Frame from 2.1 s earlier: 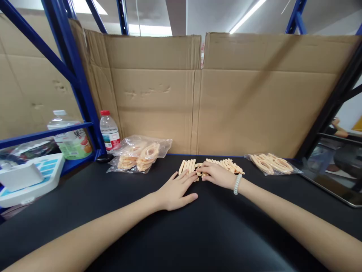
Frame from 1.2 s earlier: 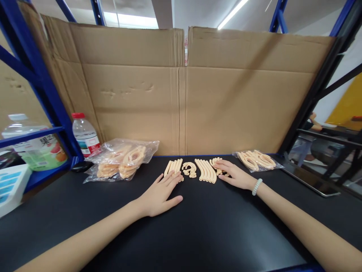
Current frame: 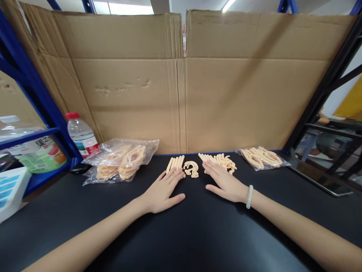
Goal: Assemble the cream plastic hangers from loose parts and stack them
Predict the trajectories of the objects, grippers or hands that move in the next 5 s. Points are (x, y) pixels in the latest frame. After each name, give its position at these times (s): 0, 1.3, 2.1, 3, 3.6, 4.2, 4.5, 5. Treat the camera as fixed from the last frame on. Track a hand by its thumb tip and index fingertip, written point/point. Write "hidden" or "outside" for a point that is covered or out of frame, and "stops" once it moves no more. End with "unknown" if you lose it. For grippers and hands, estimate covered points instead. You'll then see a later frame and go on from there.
left hand: (185, 196)/(185, 174) (180, 191)/(185, 171) (173, 189)/(176, 195) (172, 185)/(177, 173) (168, 183)/(175, 173) (167, 182)/(175, 175) stops
right hand: (206, 187)/(201, 166) (188, 219)/(182, 190) (194, 216)/(184, 192) unknown

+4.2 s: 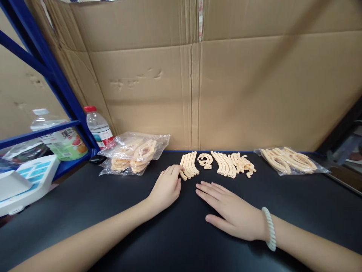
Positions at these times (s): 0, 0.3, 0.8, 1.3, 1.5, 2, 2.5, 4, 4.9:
cream curved hanger arm: (182, 164) (182, 164) (181, 164) (179, 164) (177, 164) (185, 159) (185, 163) (182, 178) (190, 187)
cream hanger hook: (206, 158) (206, 158) (206, 158) (206, 158) (206, 158) (206, 158) (207, 157) (230, 168) (226, 183)
left hand: (177, 179)/(185, 172) (177, 180)/(186, 173) (177, 180)/(185, 174) (179, 179)/(185, 178) (181, 178)/(185, 179) (187, 178)/(190, 177) (190, 176)/(190, 176) (191, 178)/(190, 167) (202, 193)/(199, 194)

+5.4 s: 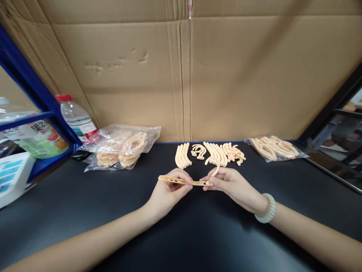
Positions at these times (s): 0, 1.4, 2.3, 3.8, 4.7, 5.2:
cream curved hanger arm: (181, 181) (184, 185) (183, 177) (179, 170) (178, 170) (181, 172)
cream hanger hook: (215, 173) (213, 168) (216, 167) (206, 166) (191, 173) (194, 175)
cream curved hanger arm: (210, 152) (210, 152) (210, 152) (216, 152) (215, 164) (212, 171)
left hand: (193, 185)/(192, 187) (197, 188)/(195, 194) (195, 182)/(187, 173) (198, 180)/(194, 181) (199, 186)/(193, 180) (202, 192)/(195, 184)
right hand: (210, 178)/(208, 181) (204, 181)/(208, 185) (205, 178)/(208, 181) (224, 154)/(218, 153) (205, 179)/(204, 175) (203, 184)/(202, 182)

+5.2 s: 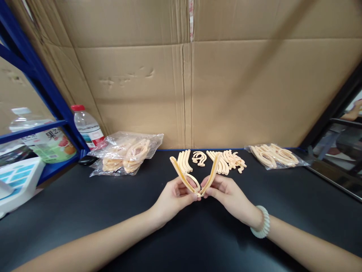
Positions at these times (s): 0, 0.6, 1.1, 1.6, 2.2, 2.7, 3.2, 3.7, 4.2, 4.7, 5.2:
cream curved hanger arm: (182, 178) (181, 177) (181, 176) (175, 173) (183, 180) (184, 191) stops
cream hanger hook: (195, 180) (198, 175) (199, 172) (198, 168) (214, 168) (205, 174) (204, 172) (204, 171) (203, 172) (203, 174) (204, 175)
cream curved hanger arm: (212, 177) (210, 176) (211, 173) (216, 185) (223, 187) (222, 191) stops
left hand: (202, 197)/(196, 189) (202, 194)/(194, 189) (202, 194)/(195, 189) (195, 186)/(188, 183) (177, 177)/(176, 174) (174, 192)/(174, 192) (173, 188)/(172, 191) (173, 189)/(173, 190) (174, 189)/(173, 189) (175, 191)/(173, 190) (176, 192)/(174, 190)
right hand: (203, 189)/(202, 188) (201, 192)/(201, 191) (200, 191)/(201, 189) (219, 187)/(219, 182) (234, 187)/(235, 188) (234, 192)/(235, 192) (234, 192)/(235, 190) (234, 193)/(236, 190) (230, 186)/(230, 183) (229, 193)/(230, 191) (230, 194)/(231, 192)

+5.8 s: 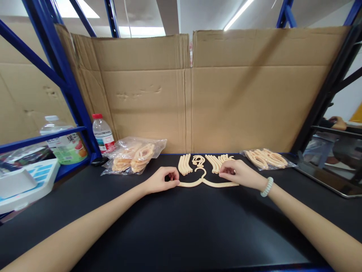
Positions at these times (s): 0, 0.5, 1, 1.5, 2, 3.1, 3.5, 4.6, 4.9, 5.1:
cream curved hanger arm: (180, 165) (180, 165) (180, 165) (181, 162) (179, 163) (178, 167) (176, 165) (189, 173) (186, 179) (186, 179)
cream hanger hook: (199, 159) (199, 159) (199, 159) (199, 159) (198, 159) (210, 161) (210, 159) (217, 165) (216, 171) (213, 173)
left hand: (180, 182)/(177, 183) (179, 172)/(180, 171) (178, 173)/(182, 172) (178, 171)/(183, 171) (177, 172)/(183, 172) (178, 170)/(181, 173) (177, 166)/(177, 169) (198, 178)/(195, 178) (200, 182)/(193, 181) (200, 183)/(194, 182)
right hand: (220, 174)/(222, 177) (220, 169)/(220, 173) (219, 171)/(219, 175) (215, 165)/(213, 168) (200, 165)/(198, 165) (215, 159)/(214, 159) (224, 155)/(225, 159) (216, 167)/(219, 163) (213, 173)/(213, 161) (211, 179)/(210, 159)

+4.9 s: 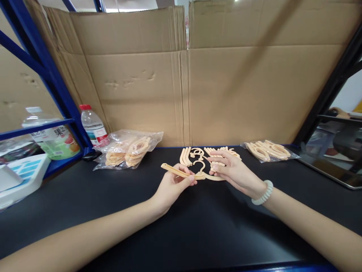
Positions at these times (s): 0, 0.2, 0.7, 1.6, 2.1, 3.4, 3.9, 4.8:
cream hanger hook: (214, 164) (212, 166) (211, 166) (206, 162) (208, 161) (201, 164) (200, 165) (207, 163)
cream curved hanger arm: (209, 155) (209, 155) (209, 155) (209, 155) (209, 155) (209, 155) (211, 155) (212, 147)
left hand: (197, 177)/(189, 176) (197, 178)/(191, 177) (198, 180)/(192, 178) (198, 181)/(192, 181) (199, 183)/(191, 183) (203, 184)/(195, 180) (199, 180)/(192, 176) (197, 178)/(191, 175)
right hand: (211, 166)/(211, 154) (208, 173)/(208, 151) (207, 175)/(209, 174) (204, 175)/(207, 179) (201, 175)/(205, 176) (195, 180)/(198, 181) (214, 163)/(210, 163) (222, 146)/(216, 149)

